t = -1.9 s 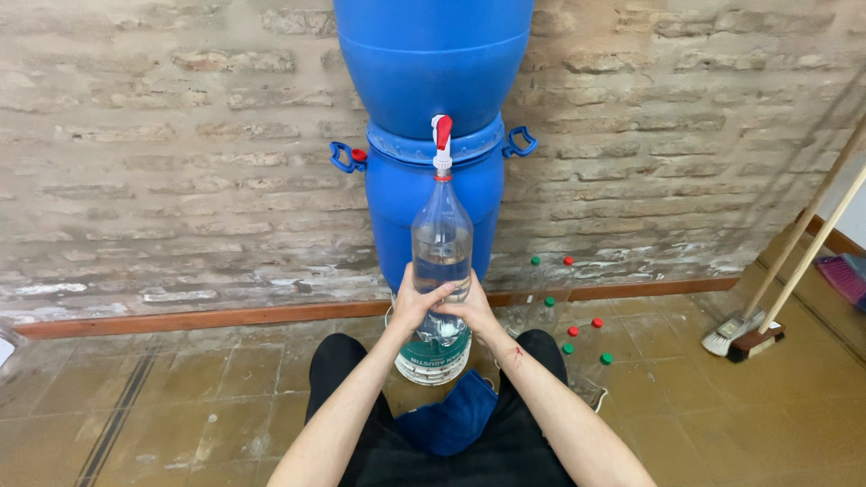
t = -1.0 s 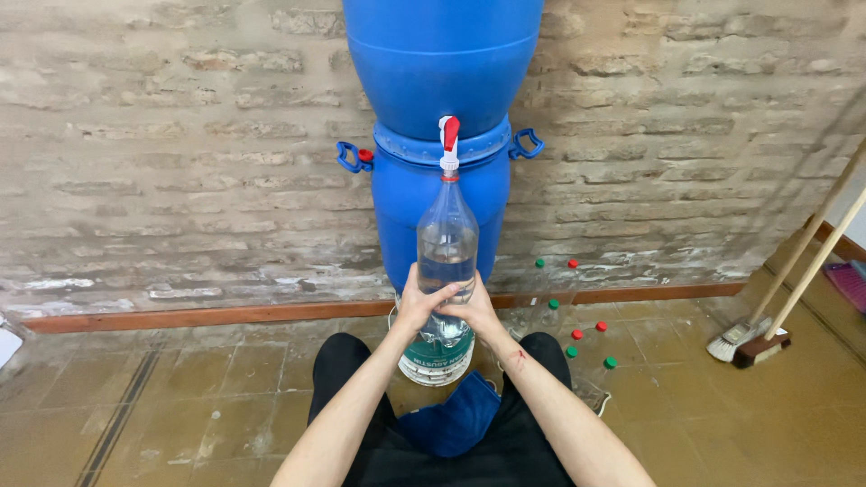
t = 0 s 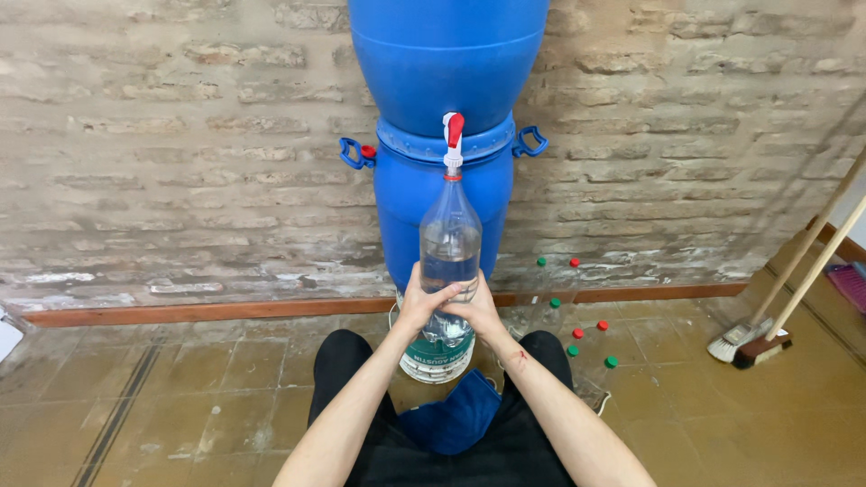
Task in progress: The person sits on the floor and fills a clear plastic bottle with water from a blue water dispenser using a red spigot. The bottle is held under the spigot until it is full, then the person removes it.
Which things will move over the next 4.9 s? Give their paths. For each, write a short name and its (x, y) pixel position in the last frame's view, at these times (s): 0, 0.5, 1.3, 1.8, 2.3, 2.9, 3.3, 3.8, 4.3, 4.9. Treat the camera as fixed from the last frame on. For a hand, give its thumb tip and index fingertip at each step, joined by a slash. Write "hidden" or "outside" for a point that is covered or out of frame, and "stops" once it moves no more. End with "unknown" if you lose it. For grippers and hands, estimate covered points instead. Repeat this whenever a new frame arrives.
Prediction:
right hand: (433, 305)/(457, 264) (434, 305)/(457, 267) (436, 303)/(458, 264) (436, 303)/(458, 265) (434, 303)/(456, 265) (433, 304)/(455, 268) (432, 305)/(455, 267) (432, 307)/(455, 267) (430, 308)/(455, 266) (422, 325)/(447, 276)

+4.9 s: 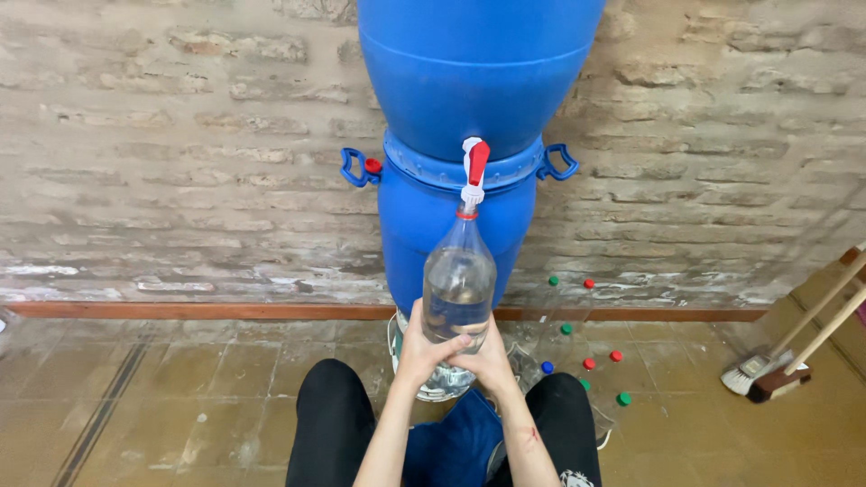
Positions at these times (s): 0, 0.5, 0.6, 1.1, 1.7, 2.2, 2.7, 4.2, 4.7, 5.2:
clear plastic bottle: (457, 295) (465, 313) (468, 314) stops
left hand: (476, 336)/(441, 292) (478, 353)/(455, 304) (481, 351)/(458, 297) (483, 344)/(460, 286) (481, 362)/(455, 311) (485, 360)/(457, 316) (484, 358)/(456, 315) (488, 353)/(458, 310) stops
right hand: (434, 359)/(463, 306) (443, 374)/(471, 317) (444, 376)/(473, 320) (451, 374)/(477, 322) (448, 380)/(477, 322) (452, 386)/(479, 322) (448, 382)/(482, 322) (438, 382)/(486, 311) (451, 375)/(484, 319) (451, 375)/(485, 317)

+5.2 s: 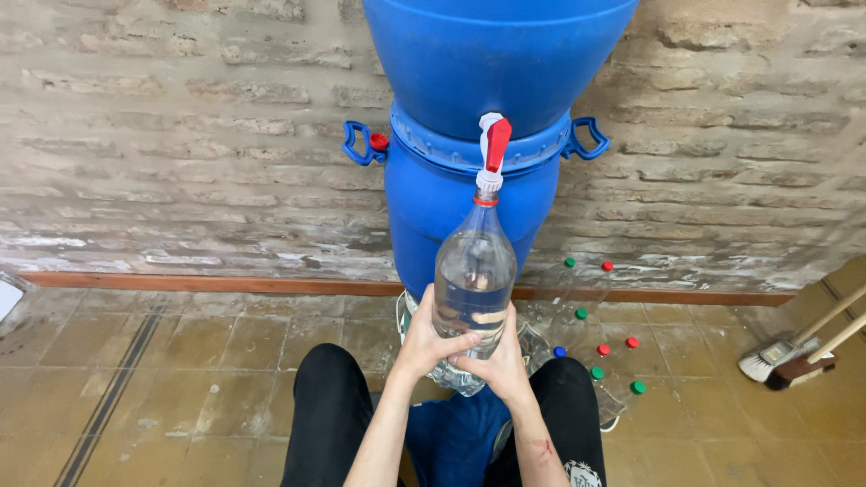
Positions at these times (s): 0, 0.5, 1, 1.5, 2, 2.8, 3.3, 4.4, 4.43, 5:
left hand: (479, 333)/(461, 285) (484, 335)/(462, 283) (494, 326)/(451, 254) (491, 325)/(450, 253) (490, 324)/(451, 253) (493, 326)/(452, 252) (492, 324)/(451, 249) (492, 324)/(451, 251) stops
right hand: (449, 354)/(486, 295) (451, 352)/(488, 295) (442, 359)/(496, 283) (435, 356)/(512, 276) (437, 353)/(519, 270) (445, 349)/(523, 275) (444, 347)/(519, 273) (442, 343)/(516, 269) stops

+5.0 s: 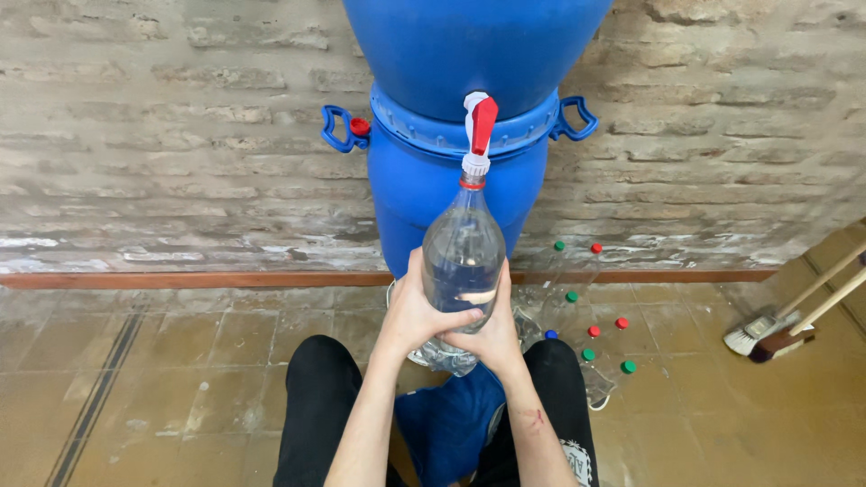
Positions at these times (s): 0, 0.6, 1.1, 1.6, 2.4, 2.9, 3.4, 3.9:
left hand: (480, 318)/(436, 243) (480, 314)/(436, 246) (478, 316)/(435, 245) (479, 313)/(435, 241) (480, 310)/(437, 235) (382, 176)/(382, 166) (465, 134)/(475, 147) (478, 138)/(468, 147)
right hand: (434, 335)/(506, 251) (434, 335)/(506, 244) (438, 332)/(504, 246) (430, 331)/(500, 241) (436, 328)/(495, 246) (431, 325)/(493, 245) stops

